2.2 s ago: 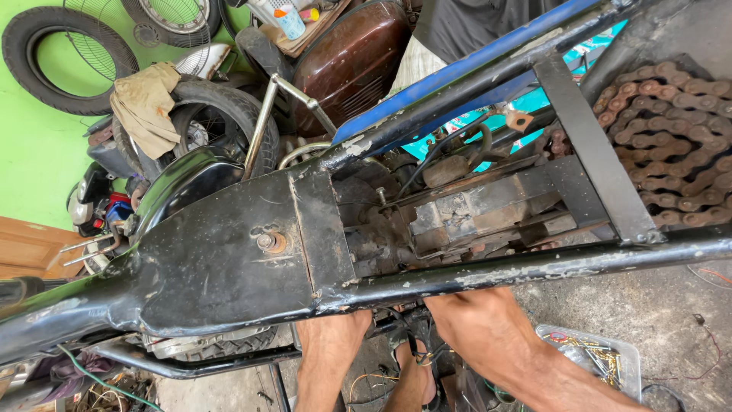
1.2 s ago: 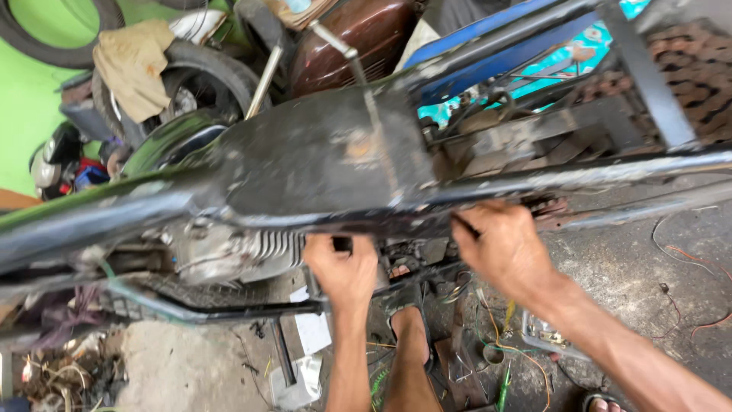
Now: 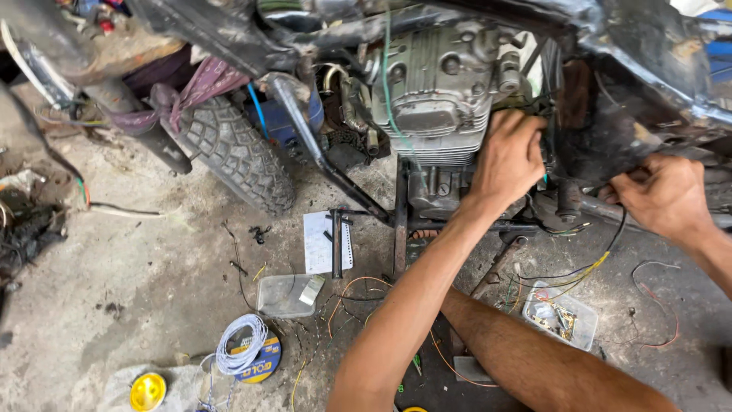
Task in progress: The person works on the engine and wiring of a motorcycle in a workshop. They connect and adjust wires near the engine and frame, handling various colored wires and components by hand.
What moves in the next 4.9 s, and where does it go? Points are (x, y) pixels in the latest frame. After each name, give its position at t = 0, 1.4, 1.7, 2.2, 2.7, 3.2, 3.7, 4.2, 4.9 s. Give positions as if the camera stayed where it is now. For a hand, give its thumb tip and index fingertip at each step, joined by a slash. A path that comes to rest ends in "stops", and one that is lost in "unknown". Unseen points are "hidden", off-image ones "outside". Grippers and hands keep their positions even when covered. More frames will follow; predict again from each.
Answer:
bundle of yellow, blue and green wires in a black sleeve: (605, 253) (626, 237) (662, 261) (663, 251) (680, 262) (668, 267) (611, 240) (663, 258) (666, 267)
left hand: (537, 136)/(544, 125) (533, 169)/(536, 154) (534, 170)/(536, 156) (545, 159)/(543, 148) (547, 158)/(548, 146) (539, 157)/(541, 146) (531, 156)/(534, 146) (549, 152)/(550, 141) (536, 157)/(538, 145)
right hand: (624, 175)/(623, 190) (626, 176)/(632, 186) (645, 175)/(638, 173) (620, 177)/(634, 168) (648, 181)/(650, 176) (667, 181)/(664, 186) (628, 169)/(623, 171) (654, 171)/(641, 159) (647, 160)/(650, 166)

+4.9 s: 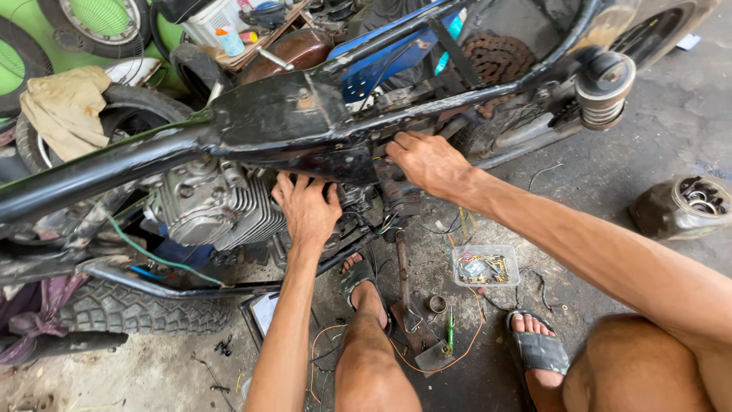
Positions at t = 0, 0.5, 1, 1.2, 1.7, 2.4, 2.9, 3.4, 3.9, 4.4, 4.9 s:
bundle of yellow, blue and green wires in a black sleeve: (463, 217) (453, 232) (467, 226) (469, 231) (468, 229) (456, 222) (463, 216) (459, 224) (462, 219) stops
left hand: (332, 190)/(328, 182) (328, 194)/(318, 178) (317, 196)/(312, 182) (330, 187)/(310, 164) (327, 185)/(321, 172) (344, 174)/(334, 163) (350, 162)/(343, 171) (349, 178)/(344, 176) (344, 177)/(341, 172) (320, 183)/(338, 182) (296, 177)/(335, 205)
right hand: (389, 156)/(398, 157) (399, 165)/(393, 161) (407, 165)/(407, 165) (407, 173)/(403, 169) (416, 159)/(414, 166) (391, 168)/(389, 170) (394, 167)/(393, 172) (395, 159)/(390, 165) (394, 164)/(386, 170) (389, 166)/(391, 168) (390, 167)/(386, 165)

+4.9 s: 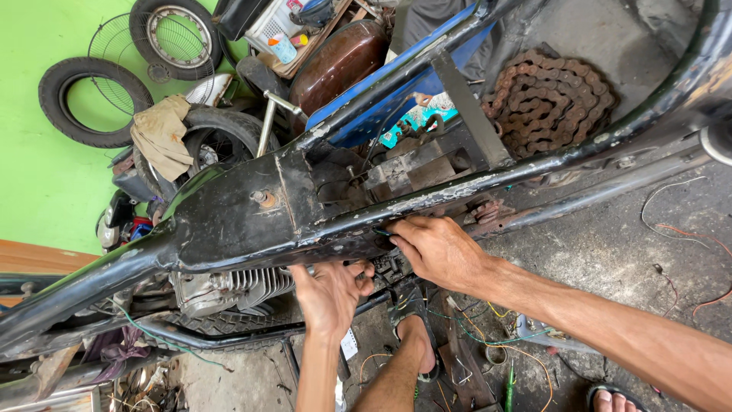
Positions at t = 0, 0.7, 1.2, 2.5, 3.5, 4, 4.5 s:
bundle of yellow, blue and green wires in a black sleeve: (489, 311) (480, 319) (493, 325) (484, 318) (462, 286) (478, 275) (473, 292)
left hand: (284, 261)/(328, 290) (292, 267)/(350, 237) (296, 267)/(354, 242) (311, 266)/(340, 258) (298, 293)/(293, 278) (293, 298)/(289, 288) (291, 303)/(287, 292)
right hand: (395, 241)/(393, 234) (413, 247)/(398, 240) (409, 249)/(396, 246) (412, 244)/(396, 241) (418, 222)/(442, 227) (430, 213)/(456, 216) (417, 224)/(443, 233)

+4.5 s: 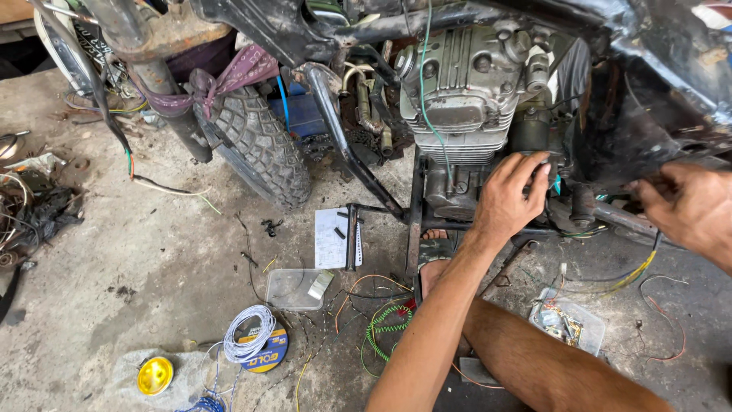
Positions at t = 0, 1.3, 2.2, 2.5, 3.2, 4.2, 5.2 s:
bundle of yellow, blue and green wires in a black sleeve: (648, 259) (698, 280) outside outside outside outside (716, 338)
left hand: (546, 167)/(548, 156) (731, 309)/outside outside outside outside outside (710, 348)/(725, 364)
right hand: (638, 182)/(661, 201) (674, 198)/(675, 175) (716, 191)/(703, 190) (705, 190)/(697, 187) (704, 194)/(691, 177) (688, 183)/(695, 181) (634, 187)/(649, 188)

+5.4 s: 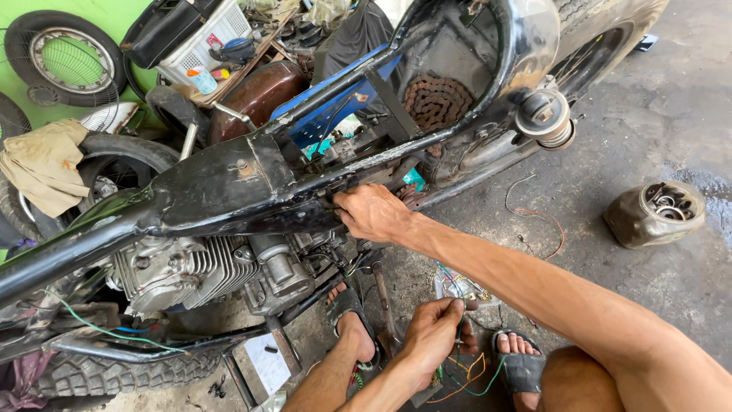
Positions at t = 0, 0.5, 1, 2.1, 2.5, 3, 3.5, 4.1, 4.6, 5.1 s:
bundle of yellow, blue and green wires in a black sleeve: (451, 286) (454, 290) (451, 280) (433, 271) (404, 250) (386, 252) (388, 255) (382, 262) (379, 261) (375, 260)
left hand: (462, 302)/(481, 308) (455, 302)/(472, 310) (455, 292)/(473, 299) (441, 284)/(454, 293) (459, 271)/(472, 276) (431, 292)/(435, 275) (433, 305)/(443, 312) (423, 313)/(441, 319) (433, 315)/(440, 306) (420, 312)/(436, 313)
right hand: (340, 212)/(350, 210) (341, 213)/(350, 214) (341, 218)/(333, 219) (345, 215)/(337, 210) (345, 212)/(353, 211) (345, 210)/(363, 211) (356, 208)/(376, 209) (357, 215)/(362, 207) (348, 209)/(368, 208) (345, 210)/(372, 214)

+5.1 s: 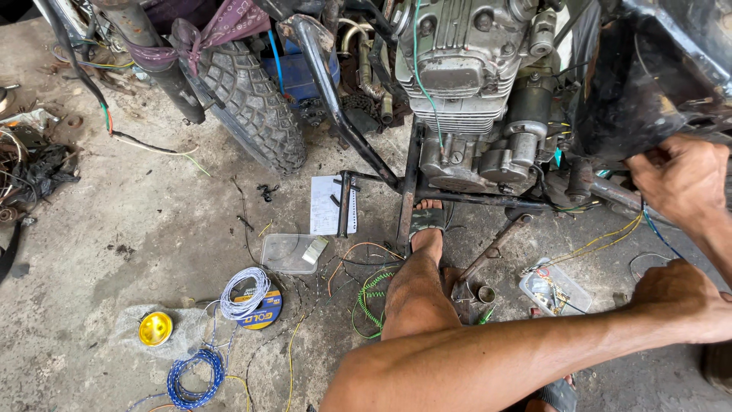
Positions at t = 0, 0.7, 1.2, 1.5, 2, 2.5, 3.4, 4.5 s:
bundle of yellow, blue and green wires in a black sleeve: (642, 215) (670, 234) (673, 242) (656, 237) (656, 235) (644, 219) (632, 222) (645, 236)
left hand: (728, 301)/(693, 308) (709, 307)/(676, 309) (675, 288)/(638, 296) (693, 300)/(648, 303) (701, 292)/(654, 293) (554, 155)/(574, 130) (569, 139)/(566, 124) (562, 137)/(552, 133)
right hand: (631, 145)/(660, 171) (644, 159)/(669, 179) (637, 160)/(655, 168) (624, 154)/(643, 163) (635, 156)/(660, 175) (635, 148)/(636, 163) (628, 148)/(630, 150) (633, 150)/(630, 137)

